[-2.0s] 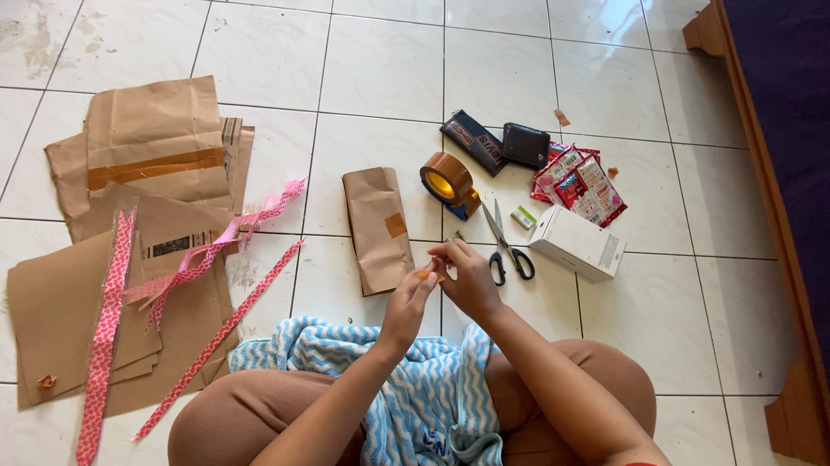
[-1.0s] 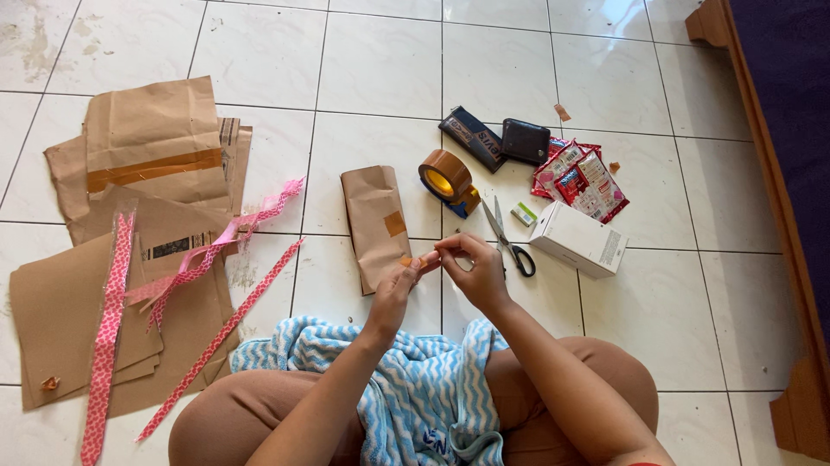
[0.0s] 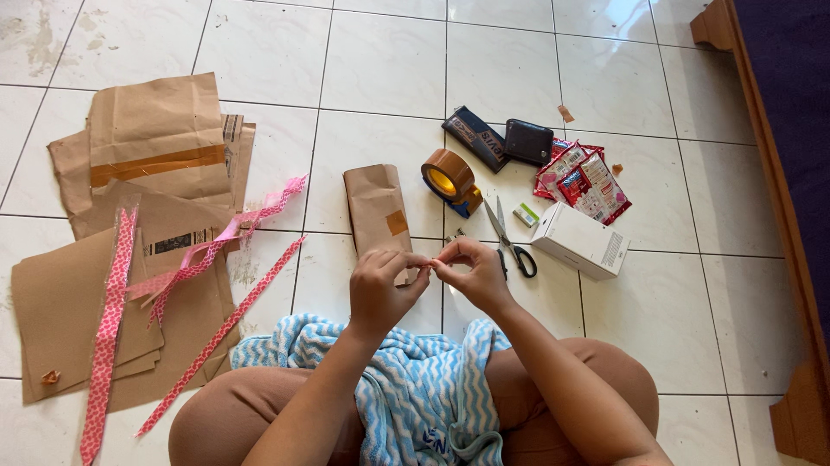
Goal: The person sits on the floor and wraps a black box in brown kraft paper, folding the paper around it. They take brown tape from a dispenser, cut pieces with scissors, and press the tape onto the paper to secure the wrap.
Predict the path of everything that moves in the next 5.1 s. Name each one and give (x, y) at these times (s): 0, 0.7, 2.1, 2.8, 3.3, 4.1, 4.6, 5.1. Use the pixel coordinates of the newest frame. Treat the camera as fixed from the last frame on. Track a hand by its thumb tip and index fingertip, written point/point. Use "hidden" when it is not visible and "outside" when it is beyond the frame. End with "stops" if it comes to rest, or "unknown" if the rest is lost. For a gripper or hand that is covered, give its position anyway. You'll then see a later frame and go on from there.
small piece of brown tape: (431, 263) (429, 269) (413, 257) (413, 260) (417, 262) (427, 269) (440, 270) (439, 266)
left hand: (426, 267)/(421, 263) (427, 271)/(421, 263) (419, 261)/(414, 249) (420, 262)/(416, 253) (423, 265)/(418, 256) (430, 275)/(420, 260) (442, 282)/(429, 250) (423, 258)/(438, 264)
right hand: (434, 266)/(441, 264) (434, 267)/(440, 270) (463, 241)/(460, 256) (473, 275)/(454, 275) (463, 269)/(454, 268) (436, 279)/(433, 266) (450, 261)/(449, 269) (453, 258)/(451, 254)

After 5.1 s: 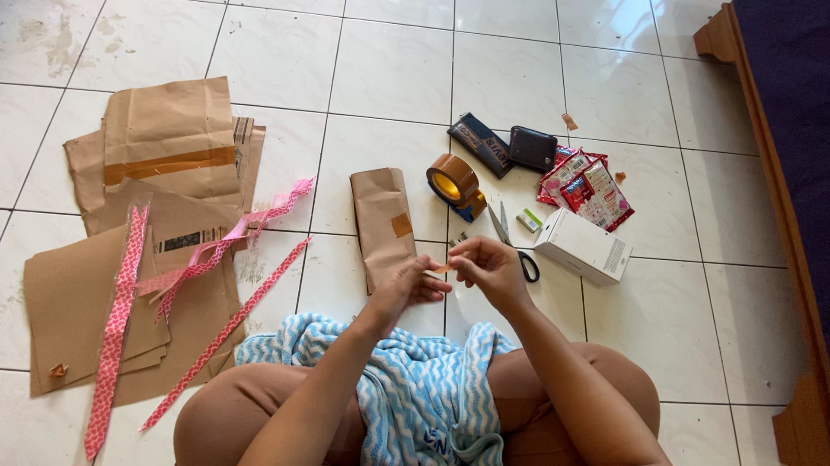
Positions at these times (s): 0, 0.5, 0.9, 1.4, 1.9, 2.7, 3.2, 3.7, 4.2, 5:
box wrapped in brown kraft paper: (386, 230) (386, 230) (386, 230) (386, 231) (387, 231) (393, 245) stops
small piece of brown tape: (442, 268) (427, 266) (429, 256) (430, 221) (427, 212) (407, 221) (397, 232) (396, 236) (399, 241) (402, 244)
left hand: (427, 260)/(442, 267) (419, 265)/(414, 253) (402, 255)/(394, 239) (378, 252)/(358, 238) (381, 241)/(374, 240) (394, 248)/(382, 225) (400, 255)/(388, 224) (382, 227)/(388, 225) (394, 230)/(388, 227) (398, 231)/(394, 228)
right hand: (456, 260)/(455, 257) (467, 319)/(451, 270) (440, 263)/(443, 267) (408, 257)/(430, 219) (403, 255)/(427, 214) (404, 278)/(410, 230) (411, 254)/(403, 243) (409, 252)/(401, 245) (409, 252)/(401, 246) (425, 244)/(415, 253)

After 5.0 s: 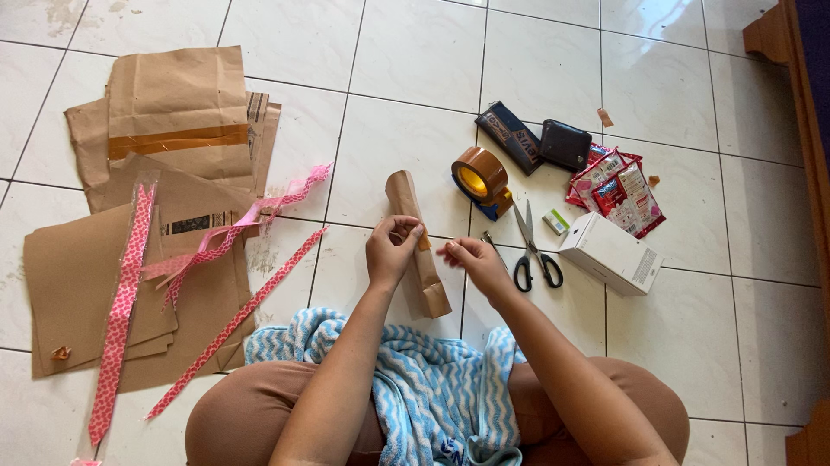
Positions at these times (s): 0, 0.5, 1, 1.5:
right hand: (448, 243)/(435, 250) (453, 269)/(430, 253) (443, 270)/(428, 248) (446, 267)/(439, 238)

